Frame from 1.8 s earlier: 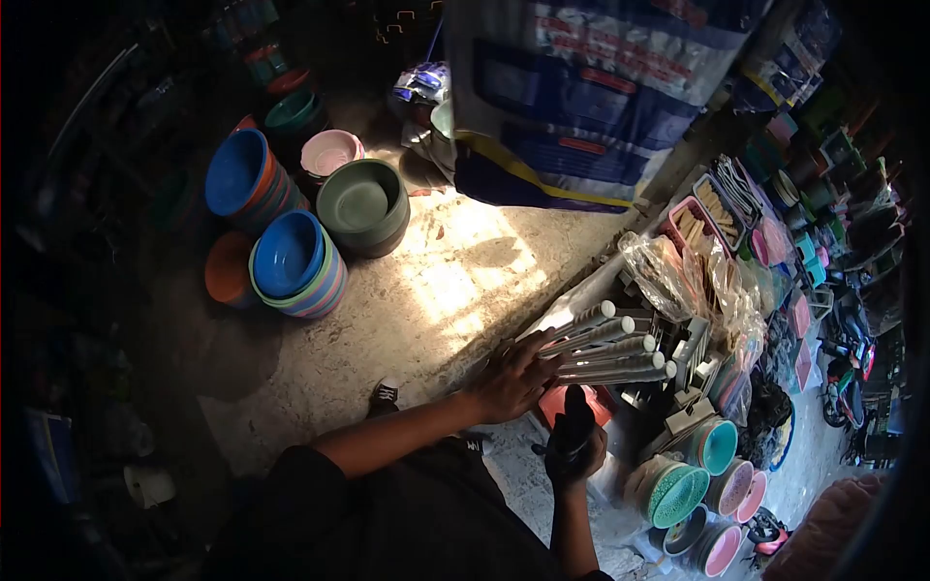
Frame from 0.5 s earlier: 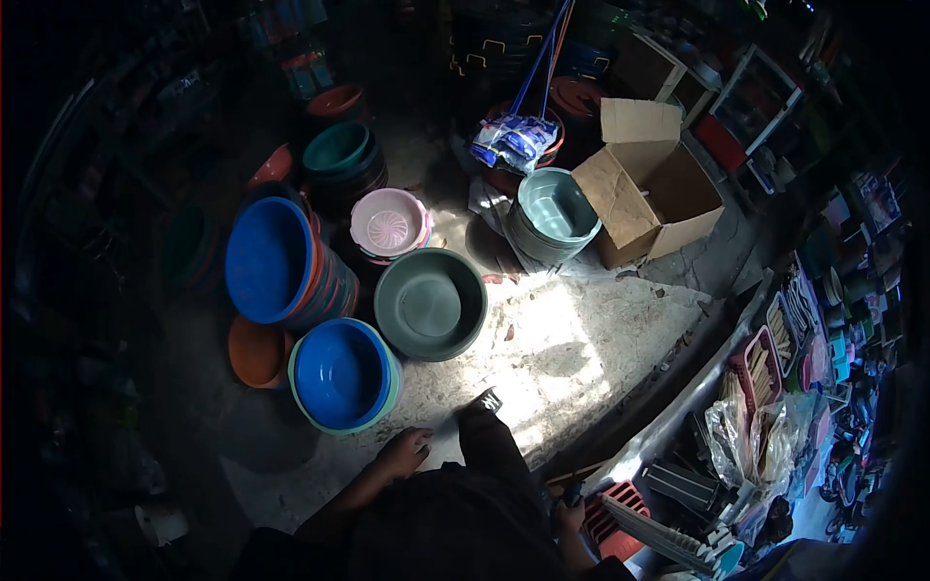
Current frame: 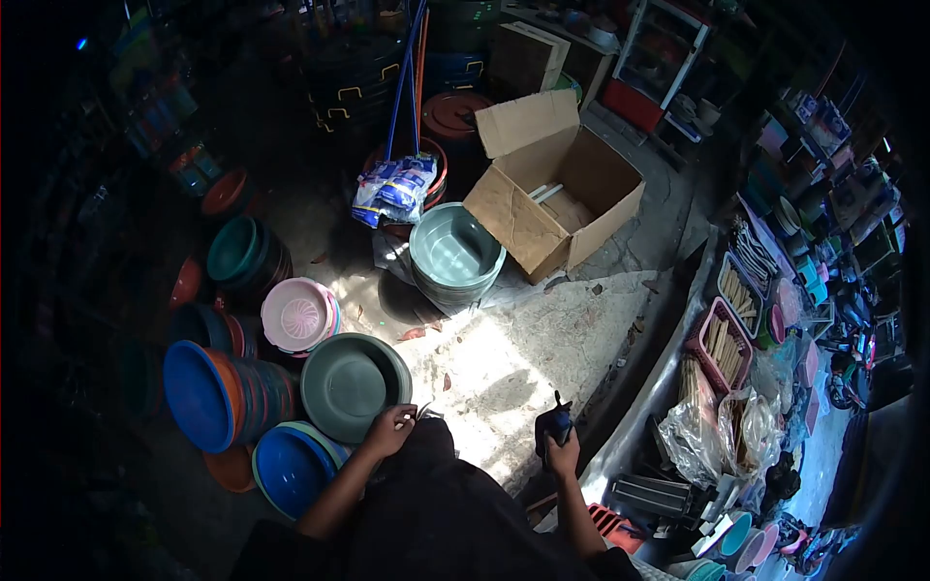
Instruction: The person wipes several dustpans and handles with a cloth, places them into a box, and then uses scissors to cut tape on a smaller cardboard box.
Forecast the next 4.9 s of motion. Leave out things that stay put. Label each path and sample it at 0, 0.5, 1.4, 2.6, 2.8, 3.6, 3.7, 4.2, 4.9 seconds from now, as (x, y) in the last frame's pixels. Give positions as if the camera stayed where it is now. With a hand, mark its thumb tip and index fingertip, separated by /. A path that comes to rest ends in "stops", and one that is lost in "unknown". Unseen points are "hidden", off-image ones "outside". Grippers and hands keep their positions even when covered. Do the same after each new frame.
blue and grey cloth: (552, 427) (594, 388) (672, 287) (602, 187) (589, 202) (581, 210) (579, 206) (590, 161) (603, 117)
red plastic dustpan: hidden (537, 223) (537, 223) (537, 223) (537, 223) (539, 220) (541, 219) (570, 183) (628, 111)
left hand: (413, 422)/(414, 407) (476, 319)/(477, 308) (584, 235)/(583, 229) (567, 211)/(562, 211) (560, 225)/(554, 228) (527, 239)/(517, 235) (533, 236)/(523, 234) (566, 205)/(546, 198) (611, 122)/(604, 125)
right hand: (547, 435)/(559, 427) (599, 381)/(596, 385) (673, 282)/(672, 286) (603, 187)/(602, 188) (589, 202)/(587, 201) (581, 206)/(579, 208) (580, 204)/(577, 205) (597, 163)/(594, 163) (611, 134)/(599, 115)

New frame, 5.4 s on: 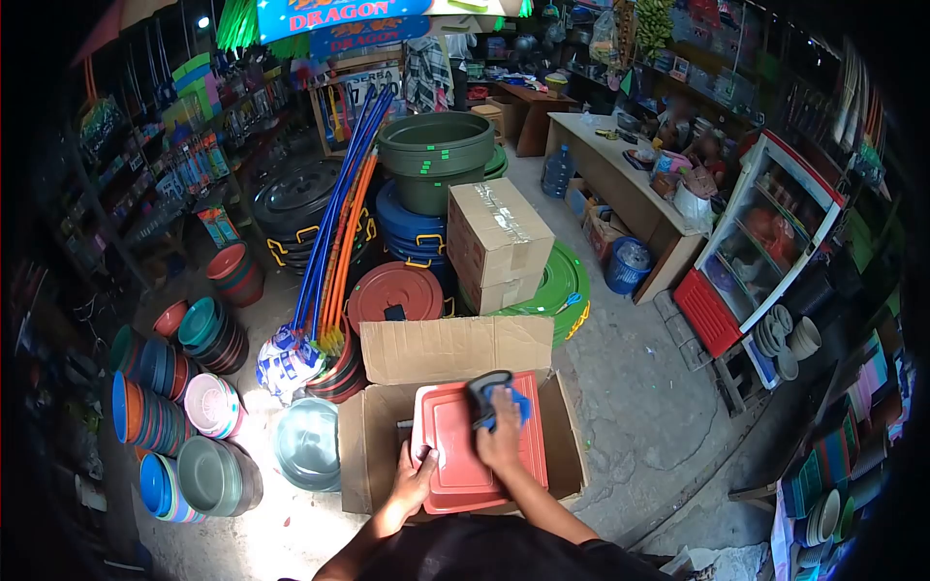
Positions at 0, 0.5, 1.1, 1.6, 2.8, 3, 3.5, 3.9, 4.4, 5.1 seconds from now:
blue and grey cloth: (497, 399) (522, 402) (479, 448) (466, 421) (451, 486) (446, 450) (499, 404) (425, 410) (425, 460) (416, 404)
red plastic dustpan: (477, 444) (472, 437) (433, 410) (472, 450) (423, 470) (426, 466) (440, 451) (425, 437) (417, 412) (456, 437)
left hand: (434, 451)/(429, 447) (425, 440)/(424, 431) (384, 425)/(382, 420) (446, 461)/(425, 442) (414, 492)/(404, 486) (405, 470)/(406, 475) (405, 462)/(405, 471) (404, 440)/(413, 437) (373, 409)/(398, 416) (386, 420)/(405, 424)
right hand: (482, 427)/(495, 391) (517, 432)/(528, 390) (483, 481)/(473, 452) (482, 400)/(471, 402) (471, 495)/(446, 469) (455, 481)/(434, 447) (500, 422)/(502, 394) (432, 450)/(420, 407) (439, 505)/(406, 471) (417, 442)/(408, 399)

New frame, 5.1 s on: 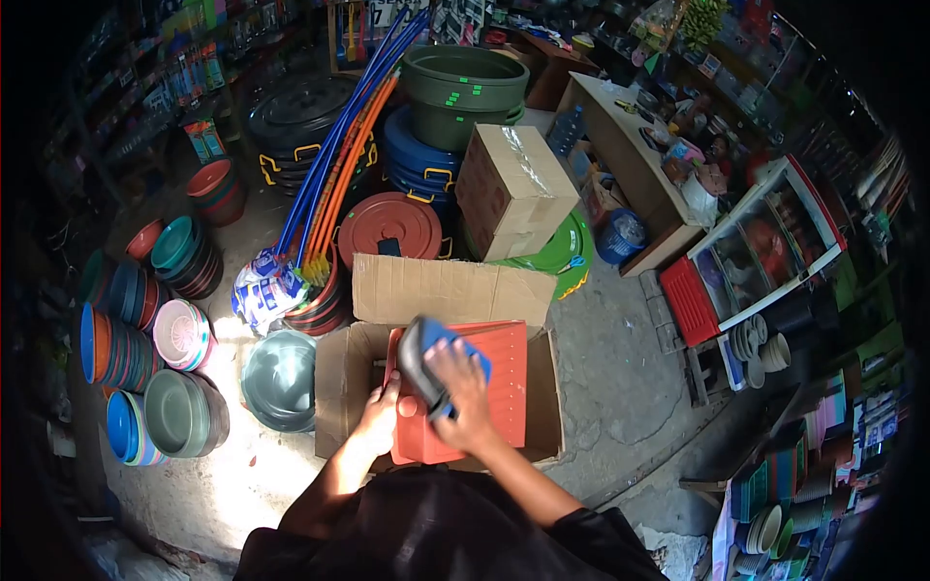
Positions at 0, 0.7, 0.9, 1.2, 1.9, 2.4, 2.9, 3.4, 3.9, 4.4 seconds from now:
blue and grey cloth: (439, 362) (462, 447) (442, 464) (448, 436) (446, 394) (474, 418) (483, 429) (522, 455) (513, 466) (503, 439)
red plastic dustpan: (465, 395) (420, 434) (426, 433) (409, 430) (396, 425) (382, 415) (374, 380) (364, 358) (363, 357) (360, 347)
white plastic dustpan handle: (451, 374) (451, 374) (451, 374) (451, 374) (449, 378) (466, 411) (427, 380) (427, 421) (421, 425) (446, 429)
left hand: (397, 374)/(412, 378) (397, 440)/(391, 419) (403, 441)/(389, 432) (399, 446)/(386, 435) (390, 445)/(376, 428) (371, 432)/(357, 418) (356, 403)/(345, 377) (351, 399)/(344, 361) (349, 402)/(344, 363) (348, 389)/(342, 350)
right hand: (436, 404)/(432, 356) (463, 462)/(455, 441) (443, 468)/(435, 451) (447, 441)/(450, 434) (448, 372)/(459, 374) (472, 395)/(491, 391) (474, 440)/(472, 410) (492, 477)/(488, 445) (482, 482)/(485, 456) (493, 456)/(499, 425)

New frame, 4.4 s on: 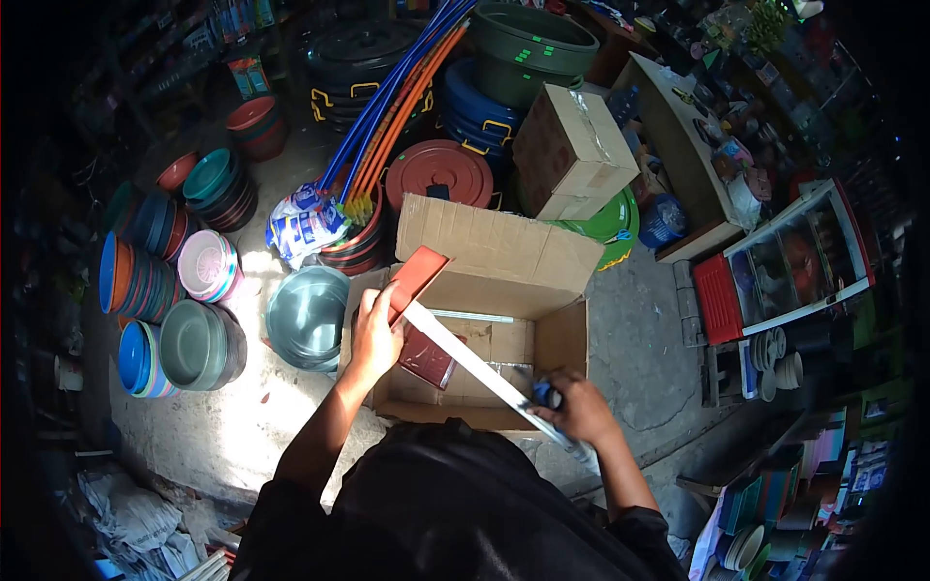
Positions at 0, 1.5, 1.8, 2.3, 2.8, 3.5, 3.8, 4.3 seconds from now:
blue and grey cloth: (548, 395) (557, 404) (599, 404) (569, 399) (497, 384) (220, 407) (177, 388) (83, 386)
red plastic dustpan: (414, 282) (367, 283) (354, 305) (335, 366) (327, 482) (282, 521) (262, 520) (218, 523)
white plastic dustpan handle: (491, 378) (467, 356) (465, 362) (441, 393) (406, 451) (251, 478) (213, 465) (134, 456)
left hand: (394, 325)/(396, 283) (372, 323)/(366, 287) (352, 333)/(343, 298) (330, 387)/(317, 361) (340, 506)/(314, 512) (240, 554)/(227, 560) (210, 548)/(198, 552) (148, 528)/(142, 534)
right hand: (536, 412)/(545, 380) (532, 419)/(527, 402) (582, 421)/(583, 391) (577, 384)/(589, 383) (487, 389)/(506, 359) (212, 416)/(211, 384) (170, 388)/(166, 372) (80, 387)/(80, 384)

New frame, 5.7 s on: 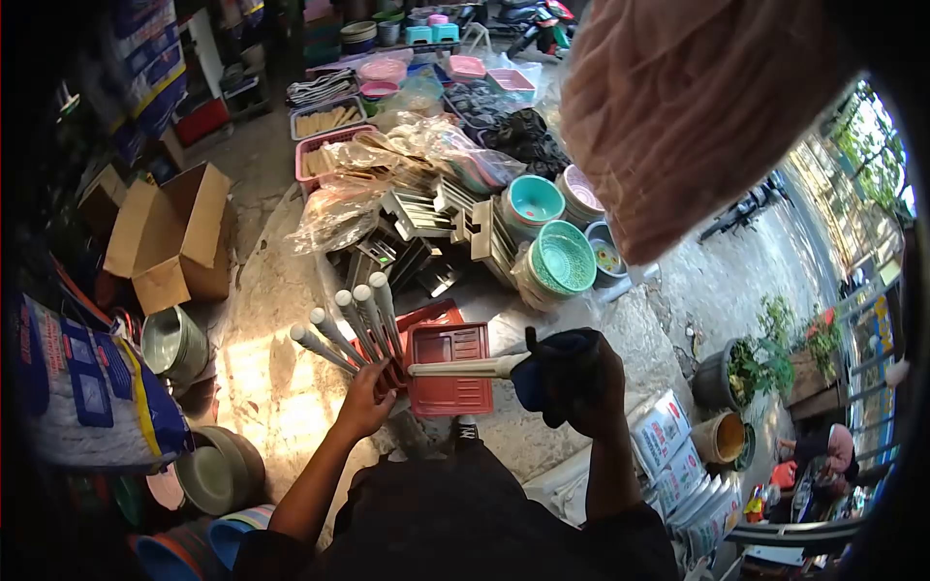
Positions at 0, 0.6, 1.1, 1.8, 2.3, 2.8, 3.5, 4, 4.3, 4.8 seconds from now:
blue and grey cloth: (559, 375) (416, 273) (401, 283) (418, 373) (257, 550) (202, 546) (133, 376) (196, 256) (214, 212) (241, 161)
red plastic dustpan: (449, 369) (441, 348) (441, 348) (441, 348) (441, 348) (441, 348) hidden hidden hidden hidden
white plastic dustpan handle: (472, 367) (417, 320) (400, 324) (413, 308) (413, 308) hidden hidden hidden hidden hidden
left hand: (394, 395)/(386, 360) (374, 312)/(374, 282) (372, 308)/(372, 284) (379, 387)/(346, 355) (242, 568)/(251, 547) (214, 556)/(201, 550) (123, 383)/(126, 375) (154, 273)/(158, 269) (173, 272)/(177, 271) (175, 244)/(176, 248)
right hand: (543, 375)/(554, 348) (417, 281)/(416, 256) (400, 287)/(396, 266) (422, 378)/(421, 344) (250, 535)/(246, 532) (184, 532)/(200, 530) (138, 365)/(145, 371) (196, 259)/(201, 256) (235, 236)/(241, 234) (243, 158)/(242, 159)

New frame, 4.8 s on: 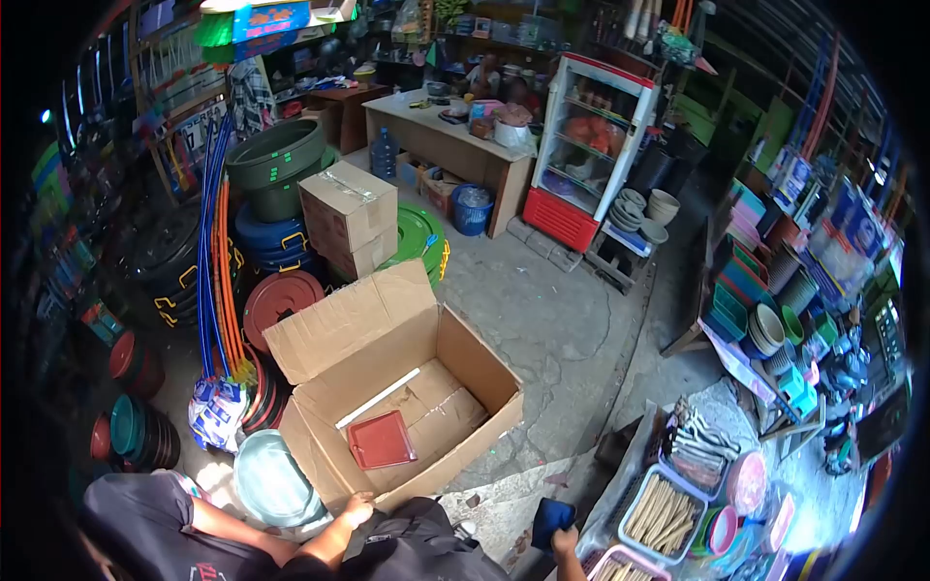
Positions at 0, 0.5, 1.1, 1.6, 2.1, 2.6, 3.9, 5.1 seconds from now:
blue and grey cloth: (552, 524) (540, 424) (478, 388) (466, 418) (462, 433) (447, 410) (477, 282) (488, 290)
red plastic dustpan: (381, 440) (381, 440) (381, 440) (381, 440) (386, 436) (381, 431) (484, 293) (486, 271)
left hand: (373, 505)/(371, 497) (411, 474)/(414, 474) (420, 463)/(412, 463) (369, 464)/(357, 462) (371, 451)/(363, 450) (369, 445)/(362, 444) (465, 316)/(447, 308) (481, 300)/(463, 297)
right hand: (558, 530)/(556, 521) (546, 414)/(548, 420) (476, 383)/(479, 378) (471, 416)/(473, 413) (465, 435)/(465, 428) (451, 412)/(457, 413) (471, 311)/(462, 273) (492, 283)/(479, 290)

